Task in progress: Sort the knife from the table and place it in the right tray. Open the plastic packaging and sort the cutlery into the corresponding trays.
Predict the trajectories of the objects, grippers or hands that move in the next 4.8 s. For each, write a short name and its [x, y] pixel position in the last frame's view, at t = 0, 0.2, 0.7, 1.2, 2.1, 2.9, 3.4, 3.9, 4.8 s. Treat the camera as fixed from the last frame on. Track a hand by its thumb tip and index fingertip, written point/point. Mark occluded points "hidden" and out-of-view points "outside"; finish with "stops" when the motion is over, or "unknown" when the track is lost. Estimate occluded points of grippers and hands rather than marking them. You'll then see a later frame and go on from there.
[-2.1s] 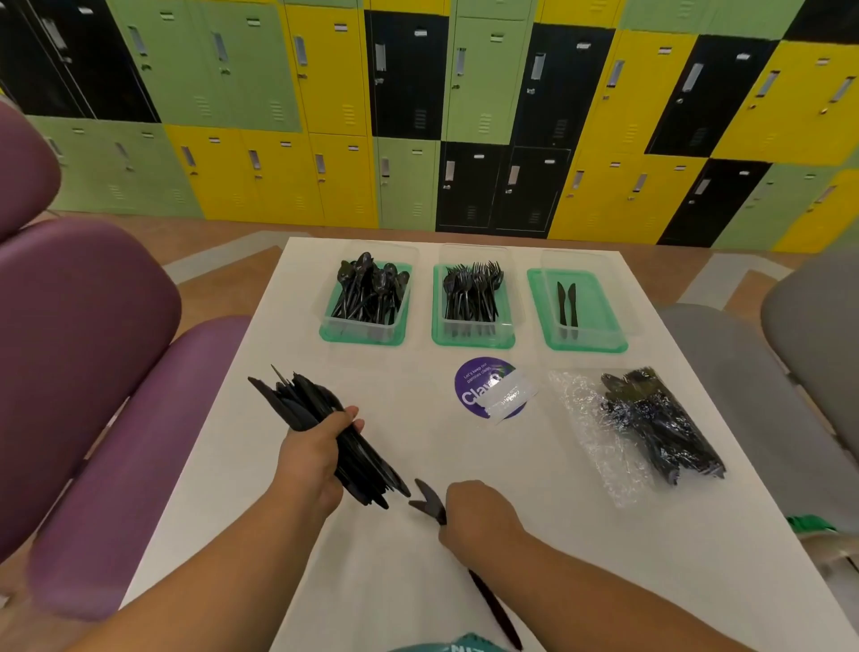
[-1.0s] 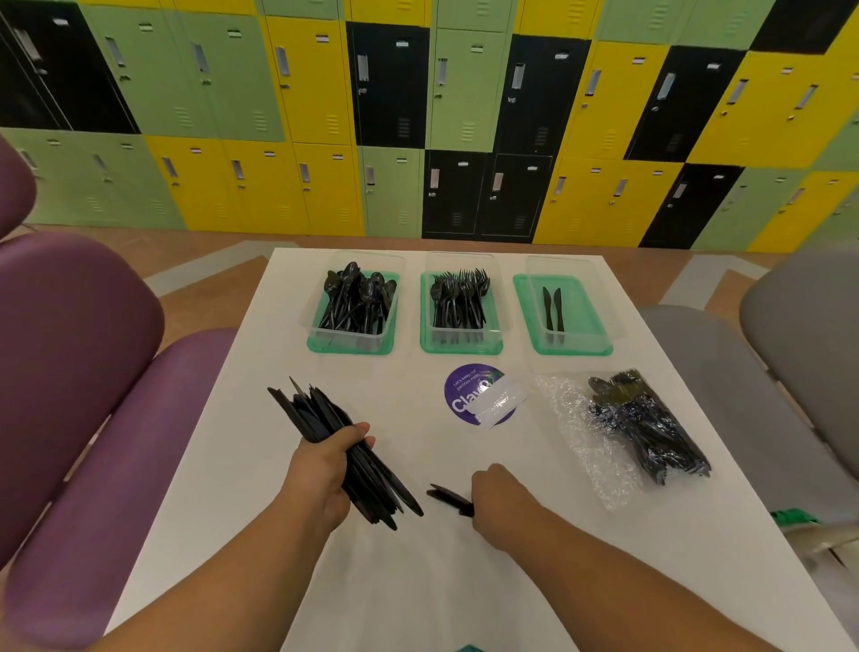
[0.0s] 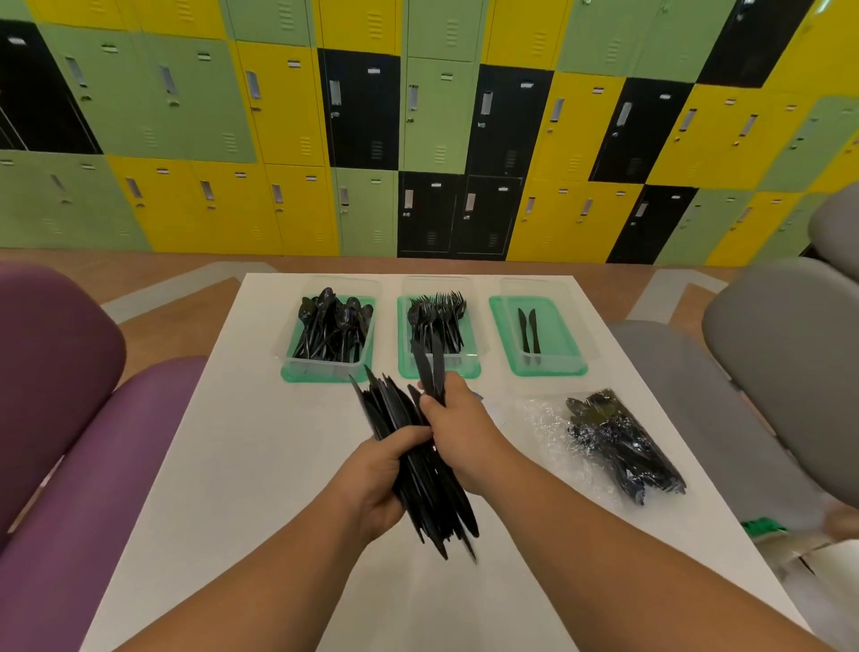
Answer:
bunch of black plastic knives: [413, 464] [442, 440] [538, 289] [543, 335] [546, 344] stops
few black plastic knives: [436, 393] [459, 377] [557, 262] [548, 314] hidden hidden hidden hidden hidden
clear plastic bag: [597, 450] [597, 450] [597, 450] [597, 450] [597, 450] [597, 450] [574, 447] [557, 457] [506, 449]
bundle of mixed black cutlery: [623, 445] [623, 445] [623, 445] [623, 445] [623, 445] [623, 445] [618, 440] [586, 451] [511, 471]
left hand: [433, 433]/[444, 432] [463, 411]/[470, 398] [559, 281]/[550, 268] [560, 325]/[554, 323] [538, 345]/[533, 339] [551, 362]/[558, 361] [519, 437]/[528, 435] [535, 514]/[558, 472] [457, 387]/[481, 389]
right hand: [424, 392]/[419, 387] [450, 377]/[443, 371] [556, 275]/[539, 267] [560, 317]/[551, 307] [558, 339]/[553, 329] [596, 364]/[588, 358] [562, 529]/[577, 471] [599, 493]/[576, 478] [546, 414]/[552, 399]

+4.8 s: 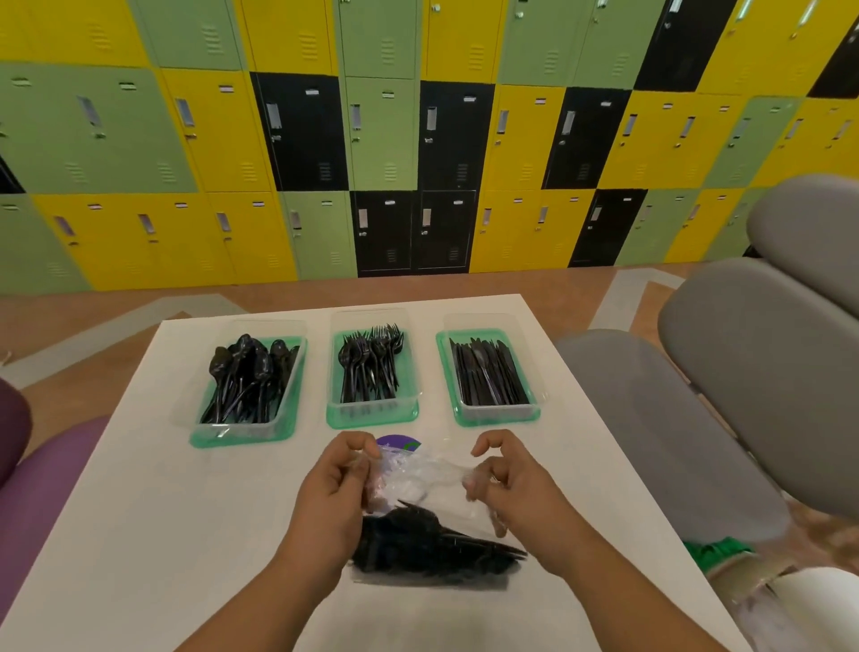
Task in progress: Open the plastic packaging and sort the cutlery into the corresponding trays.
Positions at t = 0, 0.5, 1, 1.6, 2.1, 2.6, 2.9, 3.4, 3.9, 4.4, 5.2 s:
clear plastic bag: [429, 518] [405, 524] [398, 514] [385, 505] [389, 516] [432, 514] [438, 536] [427, 493] [427, 489] [421, 495] [365, 534]
bundle of mixed black cutlery: [432, 547] [401, 554] [397, 549] [388, 522] [385, 539] [407, 549] [417, 540] [419, 474] [427, 473] [427, 481] [460, 532]
left hand: [361, 457]/[385, 459] [370, 512]/[372, 471] [366, 461]/[361, 512] [345, 431]/[360, 439] [375, 458]/[388, 454] [403, 463]/[414, 452] [322, 437]/[330, 434] [347, 491]/[321, 544] [322, 475]/[297, 535] [304, 469]/[278, 533] [262, 529]/[261, 578]
right hand: [465, 478]/[471, 461] [454, 530]/[443, 486] [437, 464]/[433, 480] [371, 547]/[369, 520] [399, 561]/[372, 509] [408, 536]/[408, 529] [372, 567]/[394, 541] [392, 483]/[358, 484] [402, 511]/[359, 486] [390, 537]/[356, 488] [420, 579]/[403, 558]

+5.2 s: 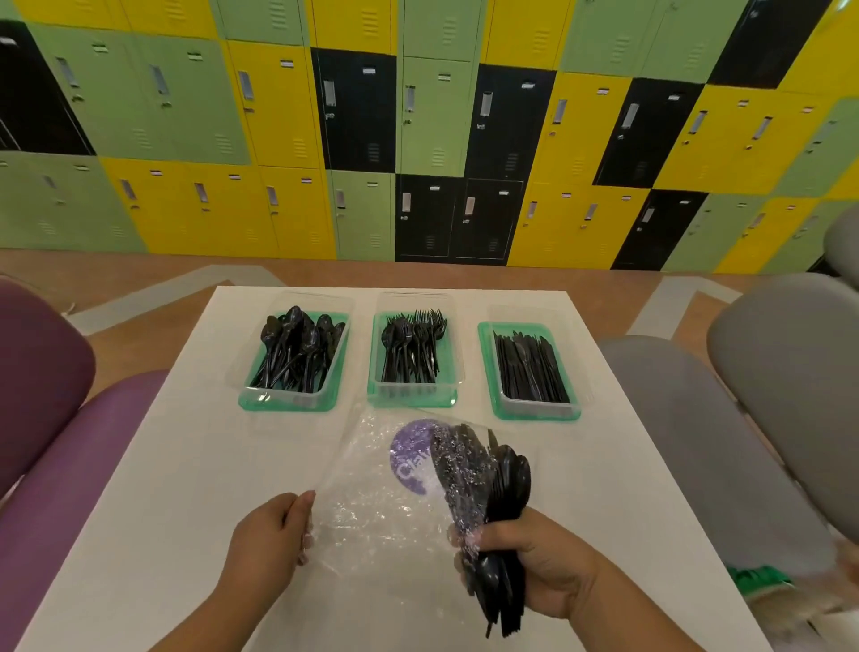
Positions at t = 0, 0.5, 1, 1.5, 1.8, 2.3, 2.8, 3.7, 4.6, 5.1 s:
clear plastic bag: [400, 511] [397, 531] stops
bundle of mixed black cutlery: [489, 522] [532, 471] [408, 487] [354, 482] [299, 476] [264, 495] [244, 487] [231, 504] [175, 435] [181, 419]
small bunch of black spoons: hidden hidden hidden hidden [356, 455] [332, 460] [356, 423] [330, 436] [315, 363] [312, 338]
left hand: [307, 493]/[304, 539] [293, 533]/[277, 534] [432, 493]/[441, 460] [383, 473]/[405, 465] [331, 469]/[345, 457] [298, 471]/[310, 460] [282, 469]/[295, 446] [283, 497]/[300, 465] [211, 424]/[209, 405] [213, 408]/[211, 395]
right hand: [464, 561]/[445, 539] [507, 504]/[490, 478] [388, 522]/[361, 488] [321, 517]/[318, 553] [285, 500]/[305, 526] [292, 481]/[302, 542] [355, 464]/[317, 453] [287, 469]/[291, 478] [301, 367]/[306, 375] [303, 342]/[302, 335]

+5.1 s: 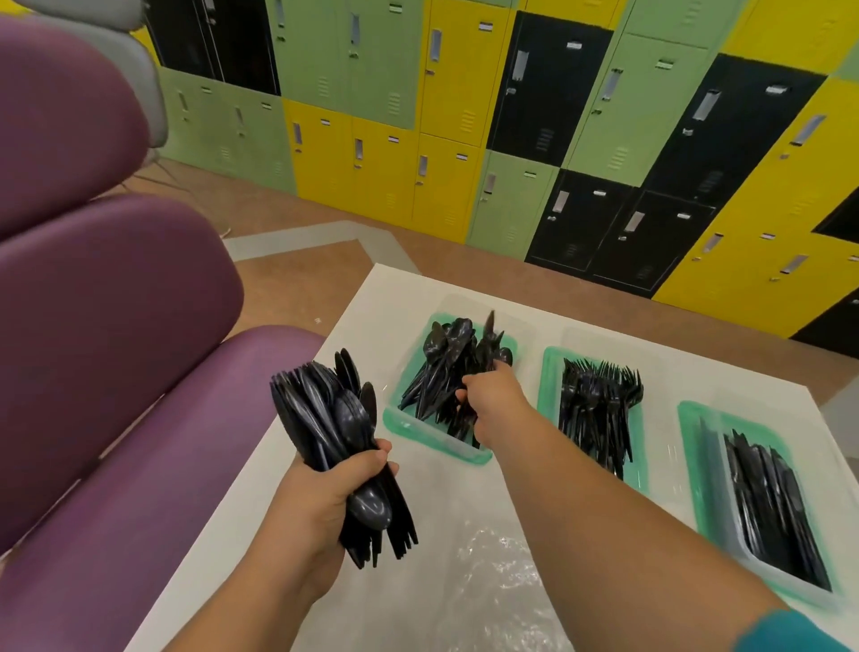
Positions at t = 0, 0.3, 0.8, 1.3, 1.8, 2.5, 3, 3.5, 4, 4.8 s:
bundle of mixed black cutlery: [345, 457] [353, 458] [368, 461] [388, 476] [409, 512] [395, 509] [450, 553] [447, 566] [469, 587] [440, 585]
bunch of black spoons: hidden hidden hidden hidden [459, 544] [509, 563] [585, 646] [638, 540] [586, 576] [597, 577]
left hand: [384, 455]/[382, 434] [390, 455]/[386, 434] [408, 448]/[410, 438] [437, 455]/[440, 461] [479, 490]/[486, 502] [448, 469]/[458, 486] [506, 519]/[530, 529] [500, 563]/[514, 549] [535, 599]/[520, 544] [510, 589]/[504, 546]
right hand: [477, 375]/[472, 361] [475, 398]/[499, 356] [462, 420]/[451, 408] [465, 531]/[454, 546] [465, 574]/[456, 553] [540, 600]/[555, 570] [521, 651]/[507, 570] [590, 549]/[582, 551] [496, 572]/[508, 564] [544, 548]/[539, 554]

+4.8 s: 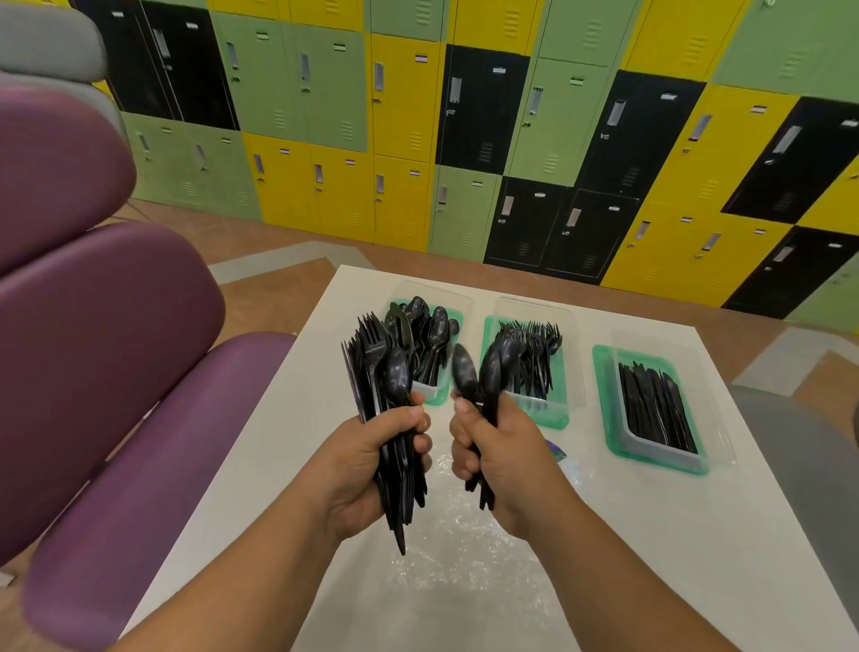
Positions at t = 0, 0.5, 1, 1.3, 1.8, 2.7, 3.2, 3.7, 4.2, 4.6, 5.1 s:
bundle of mixed black cutlery: [388, 423] [405, 432] [405, 434] [428, 442] [392, 440] [409, 431] [403, 425] [409, 438] [404, 441] [388, 422] [365, 396]
bunch of black spoons: [486, 410] [478, 408] [492, 418] [518, 393] [547, 381] [484, 422] [490, 418] [484, 413] [474, 415] [463, 419] [462, 418]
left hand: [429, 415]/[429, 401] [452, 438]/[465, 420] [445, 440]/[448, 434] [458, 468]/[453, 444] [434, 444]/[439, 444] [441, 425]/[448, 411] [438, 427]/[419, 394] [447, 434]/[455, 427] [434, 411]/[460, 427] [424, 413]/[436, 420] [402, 378]/[419, 385]
right hand: [453, 399]/[450, 403] [429, 421]/[445, 422] [473, 399]/[458, 408] [470, 376]/[479, 386] [529, 351]/[514, 348] [447, 406]/[443, 417] [445, 397]/[451, 401] [443, 399]/[447, 419] [437, 404]/[437, 412] [430, 417]/[418, 417] [416, 423]/[422, 421]

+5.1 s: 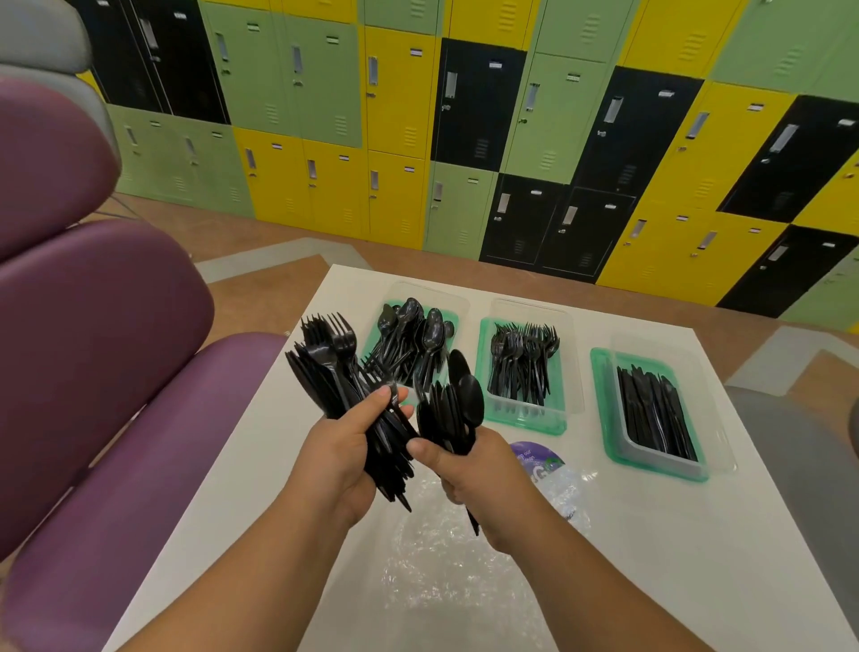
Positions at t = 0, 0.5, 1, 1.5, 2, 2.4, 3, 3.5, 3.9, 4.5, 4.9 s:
bundle of mixed black cutlery: [354, 407] [356, 418] [307, 412] [319, 425] [340, 416] [364, 420] [395, 455] [428, 488] [421, 484] [448, 516] [453, 495]
bunch of black spoons: [456, 433] [436, 428] [431, 331] [413, 341] stops
bunch of black forks: hidden hidden hidden hidden hidden [406, 424] [451, 428] [473, 442] [509, 446] [529, 462] [539, 446]
left hand: [393, 388]/[412, 395] [392, 405]/[400, 405] [337, 399]/[342, 395] [346, 412]/[351, 410] [370, 406]/[373, 401] [399, 416]/[408, 409] [445, 462]/[430, 436] [462, 450]/[471, 454] [454, 437]/[470, 461] [499, 512]/[505, 510] [495, 479]/[518, 493]
right hand: [408, 437]/[414, 436] [399, 441]/[403, 432] [411, 329]/[420, 326] [398, 341]/[403, 347] [414, 359]/[411, 358] [393, 396]/[381, 410] [400, 408]/[431, 428] [445, 436]/[444, 438] [483, 418]/[474, 422] [498, 403]/[480, 430] [506, 396]/[495, 428]

